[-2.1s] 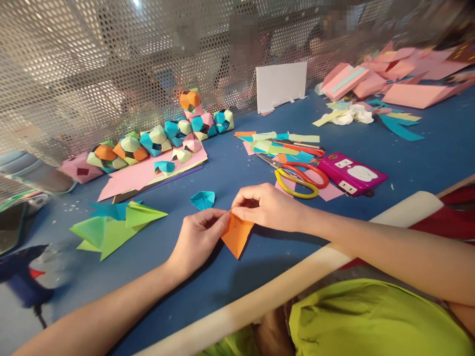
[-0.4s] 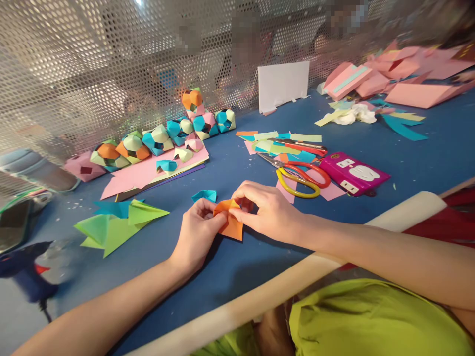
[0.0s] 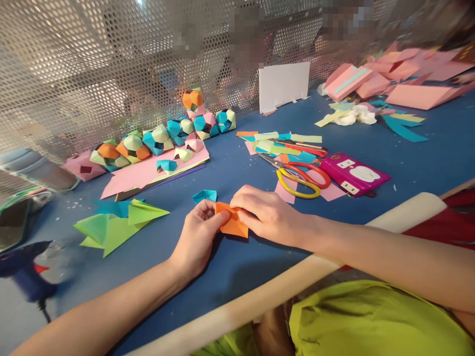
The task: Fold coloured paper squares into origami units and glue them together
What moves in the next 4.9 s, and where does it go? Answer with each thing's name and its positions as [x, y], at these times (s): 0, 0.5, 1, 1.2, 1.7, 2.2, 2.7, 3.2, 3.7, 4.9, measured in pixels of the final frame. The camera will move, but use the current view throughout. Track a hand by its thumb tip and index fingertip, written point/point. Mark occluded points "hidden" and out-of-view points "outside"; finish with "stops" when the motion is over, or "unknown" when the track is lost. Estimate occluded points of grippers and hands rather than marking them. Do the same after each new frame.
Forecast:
left hand: [232, 211]/[224, 213] [235, 212]/[229, 213] [228, 206]/[232, 213] [231, 207]/[236, 209] [230, 204]/[236, 201] [225, 205]/[229, 203] [226, 206]/[231, 207] [230, 210]/[232, 211] [231, 210]/[233, 207] [234, 212]/[234, 213]
right hand: [241, 208]/[233, 214] [243, 213]/[231, 219] [241, 211]/[228, 215] [242, 212]/[229, 218] [244, 213]/[233, 217] [233, 200]/[235, 211] [235, 209]/[239, 214] [234, 208]/[238, 213] [236, 206]/[239, 214] [240, 207]/[245, 218]

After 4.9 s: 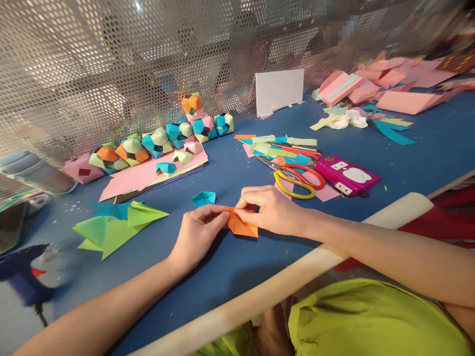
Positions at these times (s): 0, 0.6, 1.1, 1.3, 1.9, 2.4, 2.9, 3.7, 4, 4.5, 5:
orange origami paper: [240, 223] [240, 220] [231, 204] [232, 211] [229, 214] [229, 218] [231, 216] [232, 218] stops
left hand: [233, 213]/[233, 214] [231, 214]/[228, 218] [225, 208]/[214, 215] [237, 216]/[224, 213] [237, 211]/[232, 207] [235, 211]/[236, 211] [235, 212]/[235, 209] [236, 212]/[235, 208] [228, 210]/[233, 211] [227, 210]/[233, 207] [222, 208]/[225, 210]
right hand: [239, 208]/[243, 218] [237, 207]/[237, 215] [232, 208]/[232, 200] [240, 203]/[235, 206] [236, 202]/[237, 207] [236, 212]/[232, 216] [234, 207]/[229, 207] [236, 205]/[238, 213] [237, 206]/[240, 215] [238, 207]/[239, 214] [232, 206]/[232, 211]

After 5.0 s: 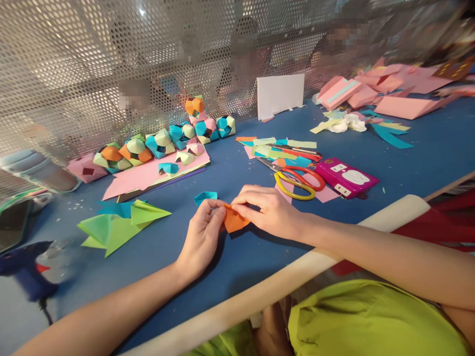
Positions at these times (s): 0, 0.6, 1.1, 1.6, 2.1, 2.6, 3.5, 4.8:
left hand: [224, 207]/[227, 210] [226, 207]/[227, 214] [233, 211]/[227, 205] [232, 210]/[227, 208] [235, 211]/[229, 207] [230, 207]/[235, 209] [236, 213]/[236, 217] [231, 212]/[229, 209]
right hand: [234, 205]/[234, 210] [235, 205]/[234, 212] [236, 205]/[240, 212] [236, 205]/[235, 210] [236, 204]/[237, 211] [237, 205]/[240, 215] [237, 205]/[239, 215] [236, 211]/[243, 217]

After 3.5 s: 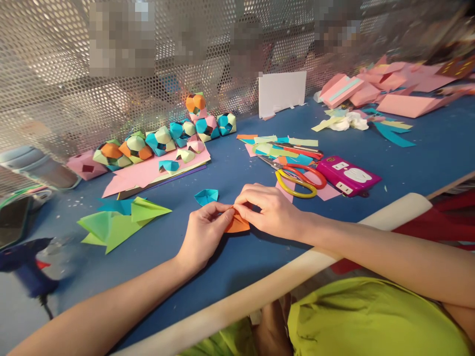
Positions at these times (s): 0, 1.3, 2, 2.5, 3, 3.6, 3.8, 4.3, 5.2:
orange origami paper: [237, 222] [231, 211] [232, 211] [232, 215] [233, 218] [234, 222] [234, 216] [233, 217] [238, 187]
left hand: [237, 210]/[237, 215] [232, 209]/[230, 206] [230, 204]/[232, 204] [232, 205]/[236, 208] [234, 206]/[235, 210] [234, 208]/[235, 209] [237, 211]/[235, 205] [234, 216]/[235, 212] [212, 199]/[210, 198]
right hand: [238, 203]/[241, 213] [237, 209]/[244, 215] [238, 207]/[246, 213] [240, 211]/[247, 217] [240, 212]/[248, 218] [239, 214]/[249, 219] [239, 211]/[247, 216] [238, 214]/[244, 219] [245, 184]/[250, 190]

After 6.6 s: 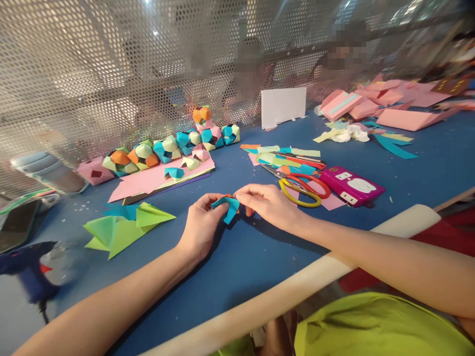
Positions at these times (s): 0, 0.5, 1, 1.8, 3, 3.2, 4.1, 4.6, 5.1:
orange origami paper: [239, 203] [233, 200] [230, 202] [231, 204] [232, 213] [232, 213] [232, 216] [232, 221] [229, 210]
blue folded origami unit: [229, 207] [233, 211] [232, 211] [233, 214] [236, 220] [236, 221] [236, 222] [234, 215] [229, 211]
left hand: [233, 202]/[228, 199] [237, 207]/[231, 204] [236, 206]/[231, 204] [235, 207]/[227, 207] [236, 215]/[233, 214] [235, 215]/[232, 214] [236, 213]/[237, 217] [234, 211]/[232, 217] [232, 208]/[229, 209]
right hand: [235, 197]/[235, 204] [239, 202]/[242, 206] [239, 203]/[243, 208] [238, 208]/[240, 209] [237, 212]/[244, 218] [238, 211]/[240, 218] [241, 211]/[241, 219] [243, 210]/[252, 220] [237, 213]/[245, 219]

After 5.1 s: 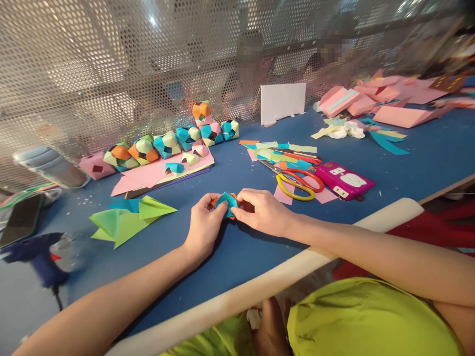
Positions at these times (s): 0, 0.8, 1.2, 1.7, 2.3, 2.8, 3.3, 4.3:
right hand: [236, 206]/[243, 211] [241, 194]/[243, 203] [242, 193]/[243, 202] [240, 195]/[243, 205] [239, 198]/[241, 205] stops

